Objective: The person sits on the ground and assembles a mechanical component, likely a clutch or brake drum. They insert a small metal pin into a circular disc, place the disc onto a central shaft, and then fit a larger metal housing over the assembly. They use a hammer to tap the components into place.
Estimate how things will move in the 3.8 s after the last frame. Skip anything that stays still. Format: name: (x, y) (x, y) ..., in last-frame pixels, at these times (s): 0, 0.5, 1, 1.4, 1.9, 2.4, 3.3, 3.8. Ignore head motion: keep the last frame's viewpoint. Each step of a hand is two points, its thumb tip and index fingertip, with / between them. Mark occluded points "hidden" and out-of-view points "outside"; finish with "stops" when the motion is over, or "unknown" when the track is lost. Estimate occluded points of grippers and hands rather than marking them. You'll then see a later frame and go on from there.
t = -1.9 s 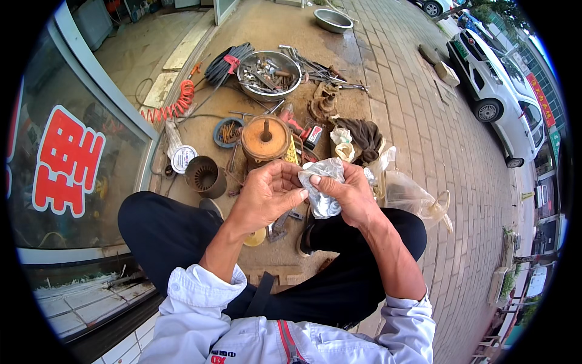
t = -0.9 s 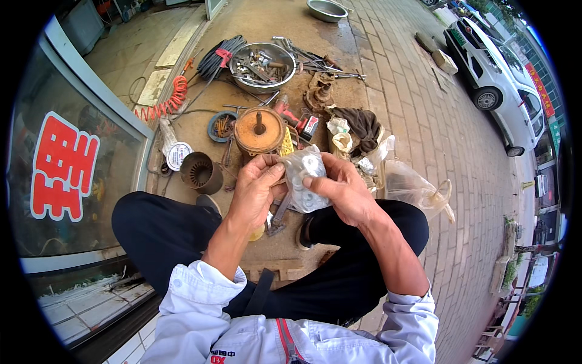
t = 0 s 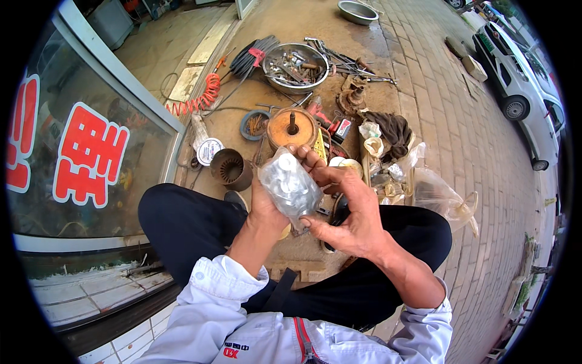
clear plastic bag of washers: (290, 187) (336, 187) (340, 190) (340, 193) (339, 197) (336, 201) (329, 204) (326, 207)
left hand: (271, 151)/(292, 147) (313, 166)/(315, 160) (319, 176)/(318, 164) (323, 179)/(324, 166) (324, 178)/(323, 170) (328, 188)/(325, 177) (314, 187)/(314, 182) (319, 193)/(316, 184)
right hand: (305, 221)/(318, 177) (331, 175)/(324, 168) (336, 176)/(326, 171) (335, 179)/(326, 173) (334, 178)/(326, 177) (333, 179)/(324, 182) (322, 189)/(317, 192) (325, 195)/(319, 194)

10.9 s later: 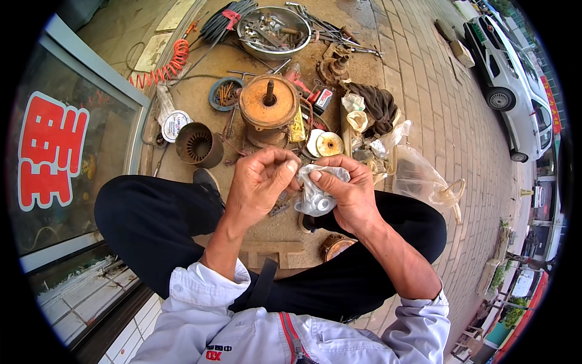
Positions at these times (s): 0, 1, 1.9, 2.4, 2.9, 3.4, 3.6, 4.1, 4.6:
clear plastic bag of washers: (318, 189) (316, 191) (316, 190) (317, 189) (314, 193) (399, 127) (394, 130) (363, 150) (365, 152)
small metal washer: hidden hidden hidden (294, 159) (304, 171) (236, 137) (239, 140) (262, 153) (277, 74)
left hand: (295, 167)/(296, 161) (297, 175)/(294, 169) (296, 168)/(294, 167) (285, 159)/(284, 155) (298, 169)/(296, 164) (224, 137)/(228, 136) (228, 139)/(232, 137) (253, 150)/(254, 149) (270, 71)/(269, 69)
right hand: (313, 174)/(313, 166) (307, 177)/(306, 167) (309, 173)/(307, 169) (312, 169)/(307, 162) (312, 172)/(306, 166) (408, 104)/(404, 103) (399, 117)/(397, 117) (371, 144)/(370, 144) (312, 78)/(306, 65)

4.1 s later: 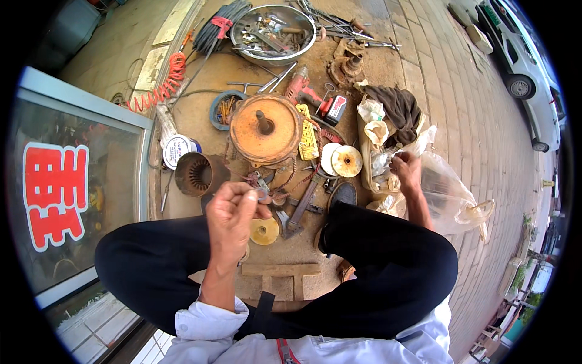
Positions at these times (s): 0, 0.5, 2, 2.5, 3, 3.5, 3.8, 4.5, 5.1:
small metal washer: (261, 194) (261, 106) (267, 115) (269, 117) (273, 120) (267, 125) stops
yellow and white plastic impeller disc: (264, 230) (264, 230) (264, 230) (264, 230) (264, 230) (264, 230) (264, 230) (263, 234) (276, 189)
left hand: (250, 193)/(252, 190) (252, 104)/(252, 98) (244, 107)/(252, 95) (232, 119)/(239, 108) (227, 121)/(234, 110) (216, 118)/(219, 110) (207, 164)/(207, 157) (261, 228)/(266, 218) (262, 197)/(268, 166)
right hand: (392, 156)/(392, 156) (302, 120)/(295, 96) (275, 119)/(278, 110) (277, 127)/(274, 111) (281, 129)/(278, 111) (301, 102)/(293, 89) (332, 105)/(327, 85) (417, 129)/(417, 119) (370, 127)/(369, 114)

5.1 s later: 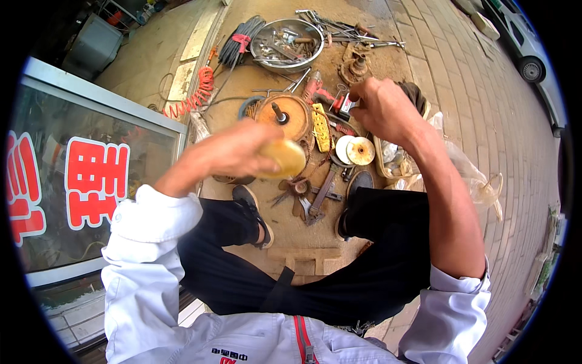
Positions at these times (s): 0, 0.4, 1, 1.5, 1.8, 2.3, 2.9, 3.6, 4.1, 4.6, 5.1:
yellow and white plastic impeller disc: (282, 158) (267, 78) (323, 47) (336, 48) (338, 50) (335, 54) (319, 67) (286, 79) (278, 72) (287, 70) (276, 47)
left hand: (274, 169)/(279, 146) (276, 73)/(282, 59) (270, 118)/(269, 103) (276, 115)/(262, 110) (279, 110)/(261, 111) (280, 113)/(262, 112) (275, 93)/(267, 96) (270, 83)/(270, 86) (267, 80)/(266, 82) (274, 81)/(275, 79) (254, 65)/(262, 61)
right hand: (353, 107)/(353, 98) (293, 63)/(302, 68) (337, 31)/(337, 48) (346, 33)/(344, 46) (355, 38)/(345, 50) (357, 42)/(351, 54) (331, 57)/(334, 68) (310, 74)/(307, 80) (299, 79)/(314, 83) (306, 73)/(314, 79) (375, 60)/(381, 53)

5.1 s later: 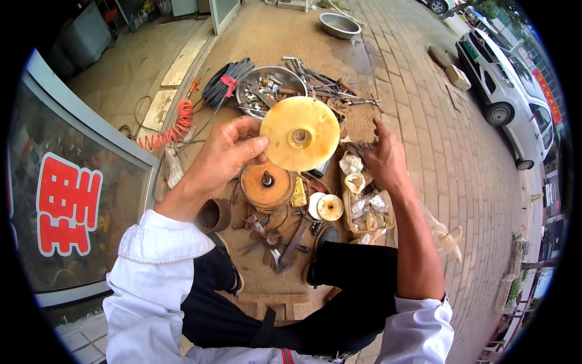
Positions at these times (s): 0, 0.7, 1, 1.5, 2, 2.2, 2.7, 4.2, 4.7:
yellow and white plastic impeller disc: (300, 135) (304, 140) (293, 147) (289, 150) (291, 146) (291, 149) (283, 156) (272, 239) (272, 239)
rust-stained plastic impeller disc: (330, 207) (330, 207) (330, 207) (330, 207) (330, 207) (330, 207) (330, 207) (361, 203) (354, 190)
left hand: (268, 140)/(273, 133) (270, 143)/(274, 130) (258, 141)/(271, 123) (259, 144)/(270, 125) (259, 133)/(263, 127) (259, 140)/(263, 133) (258, 141)/(262, 135) (243, 239)/(251, 235) (306, 188)/(313, 191)
right hand: (367, 139)/(372, 131) (339, 143)/(327, 138) (320, 155)/(321, 139) (316, 156)/(318, 138) (316, 142)/(317, 134) (313, 143)/(314, 136) (308, 155)/(308, 152) (392, 191)/(352, 187) (341, 232)/(358, 147)

